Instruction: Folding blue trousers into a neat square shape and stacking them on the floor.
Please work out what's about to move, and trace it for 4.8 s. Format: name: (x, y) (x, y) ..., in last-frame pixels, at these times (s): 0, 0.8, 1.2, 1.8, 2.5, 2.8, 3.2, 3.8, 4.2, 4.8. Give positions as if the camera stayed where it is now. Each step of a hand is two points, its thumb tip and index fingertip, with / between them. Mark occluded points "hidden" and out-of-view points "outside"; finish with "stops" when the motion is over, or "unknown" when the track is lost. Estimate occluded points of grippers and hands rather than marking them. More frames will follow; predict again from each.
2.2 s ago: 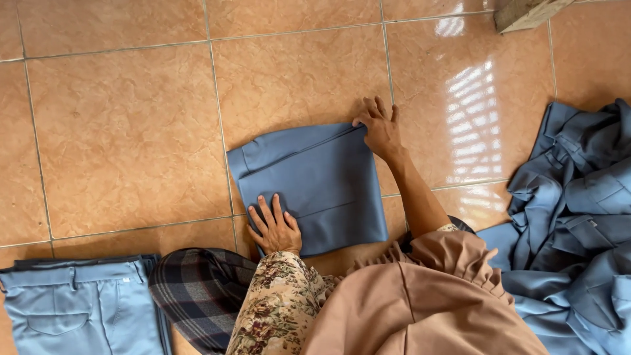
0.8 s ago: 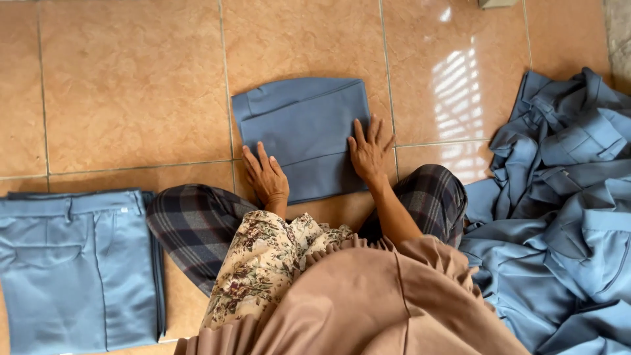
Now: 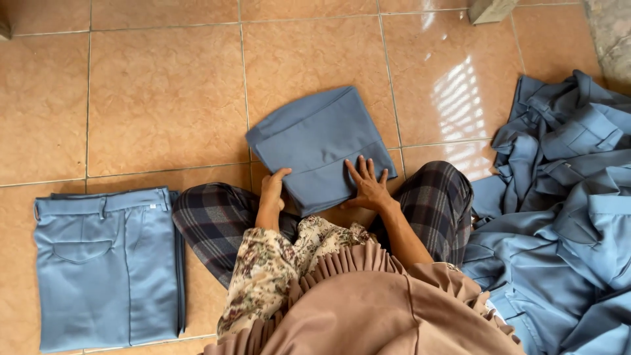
blue trousers: (320, 148) (321, 128) (325, 120) (323, 123) (307, 153) (282, 144) (112, 211) (114, 268) (122, 266) (118, 262)
left hand: (291, 165)/(271, 174) (276, 132)/(259, 125) (280, 145)/(272, 147) (305, 164)/(307, 185) (299, 176)/(284, 175) (252, 173)/(243, 167) (87, 273)/(65, 266) (126, 329)/(110, 334) (137, 331)/(119, 342) (121, 242)/(84, 250)
right hand: (340, 209)/(347, 161) (369, 160)/(375, 157) (371, 158)/(380, 150) (368, 165)/(373, 159) (369, 137)/(370, 143) (337, 116)/(347, 124) (149, 138)/(160, 120) (152, 220)/(150, 196) (161, 220)/(158, 198) (147, 209)/(140, 189)

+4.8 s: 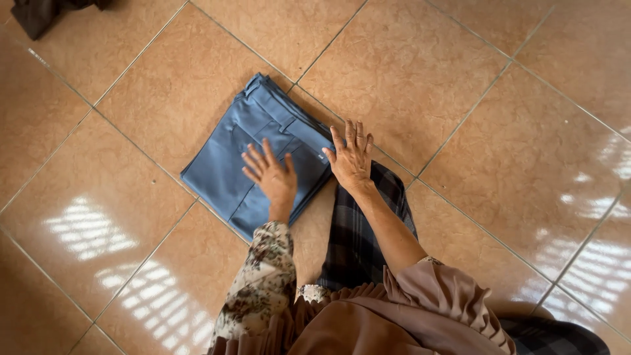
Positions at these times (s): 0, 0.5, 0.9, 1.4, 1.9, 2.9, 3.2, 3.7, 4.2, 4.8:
left hand: (287, 154)/(264, 139) (370, 139)/(356, 115) (481, 183)/(482, 157) (625, 336)/outside outside (578, 330)/(574, 314) (591, 351)/(590, 342) outside outside outside
right hand: (326, 148)/(334, 127) (394, 145)/(411, 127) (508, 198)/(537, 191) outside outside outside outside outside outside outside

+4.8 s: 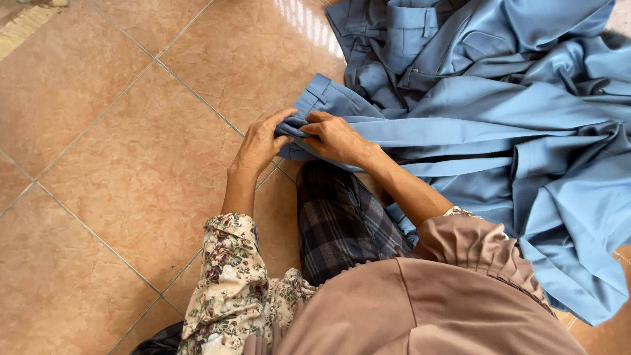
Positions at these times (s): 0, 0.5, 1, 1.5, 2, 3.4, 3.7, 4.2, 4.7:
blue trousers: (458, 143) (442, 144) (391, 100) (308, 139) (240, 188) (148, 265) (124, 277) (120, 271) (37, 271)
left hand: (295, 142)/(297, 110) (258, 126)/(261, 116) (208, 95)/(207, 81) (98, 220)/(95, 217) outside/(77, 345) (55, 341)/(77, 343) (151, 272)/(122, 267) (126, 270)/(114, 259) outside
right hand: (305, 142)/(303, 132) (365, 156)/(367, 146) (393, 58)/(400, 59) (265, 134)/(266, 132) (200, 234)/(201, 236) (246, 191)/(253, 190) (231, 179)/(238, 177) (251, 169)/(245, 167) (201, 106)/(194, 103)

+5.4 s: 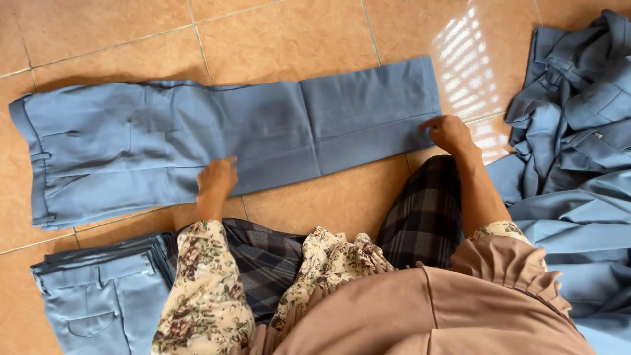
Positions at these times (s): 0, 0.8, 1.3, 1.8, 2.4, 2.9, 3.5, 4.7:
blue trousers: (237, 138) (235, 153) (233, 153) (239, 146) (239, 146) (242, 148) (233, 153) (253, 184)
left hand: (232, 170)/(236, 161) (244, 109)/(238, 106) (231, 100)/(227, 100) (337, 116)/(333, 95) (341, 125)/(336, 105) (298, 133)/(290, 119) (313, 146)/(302, 131) (382, 158)/(375, 139)
right hand: (435, 130)/(421, 127) (422, 121)/(449, 99) (434, 122)/(445, 119) (372, 110)/(381, 87) (380, 108)/(387, 88) (424, 125)/(453, 116) (423, 129)/(438, 121) (476, 119)/(501, 63)

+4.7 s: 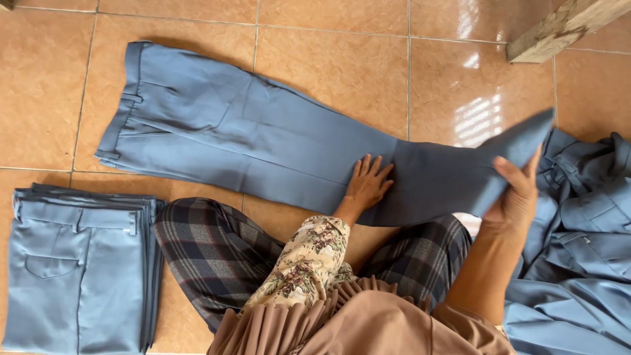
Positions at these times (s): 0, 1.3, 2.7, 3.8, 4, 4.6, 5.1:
blue trousers: (301, 150) (259, 130) (257, 133) (362, 164) (361, 168) (332, 159) (327, 158)
left hand: (391, 182)/(389, 164) (277, 150)/(269, 126) (304, 126)/(300, 106) (399, 183)/(392, 170) (406, 175)/(402, 182) (281, 162)/(274, 153) (262, 173)/(252, 165)
right hand: (498, 166)/(531, 126) (383, 180)/(396, 171) (385, 150)/(398, 136) (466, 167)/(483, 146) (423, 157)/(441, 134) (358, 178)/(362, 166) (384, 191)/(391, 186)

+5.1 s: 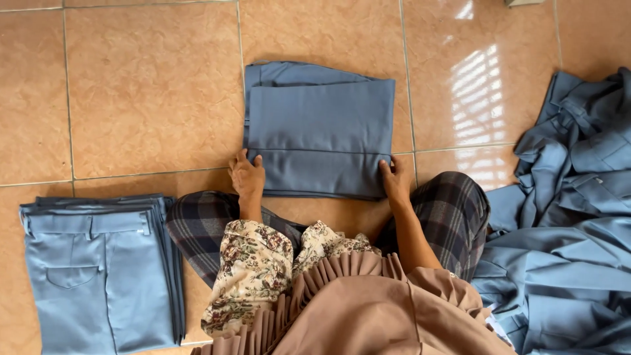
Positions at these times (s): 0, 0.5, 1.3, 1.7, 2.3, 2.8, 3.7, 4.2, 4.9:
blue trousers: (319, 133) (321, 123) (326, 121) (328, 118) (329, 120) (327, 116) (327, 116) (327, 116) (330, 136)
left hand: (257, 158)/(245, 152) (272, 142)/(266, 125) (337, 169)/(337, 146) (271, 144)/(250, 140) (273, 150)/(255, 142) (308, 135)/(298, 116) (294, 139)/(283, 121) (289, 140)/(278, 122) (281, 163)/(261, 163)
right hand: (382, 158)/(389, 153) (388, 194)/(383, 173) (377, 190)/(378, 175) (386, 180)/(384, 171) (403, 167)/(401, 165) (379, 143)/(383, 125) (364, 82)/(377, 63) (360, 130)/(373, 109) (359, 193)/(378, 153)

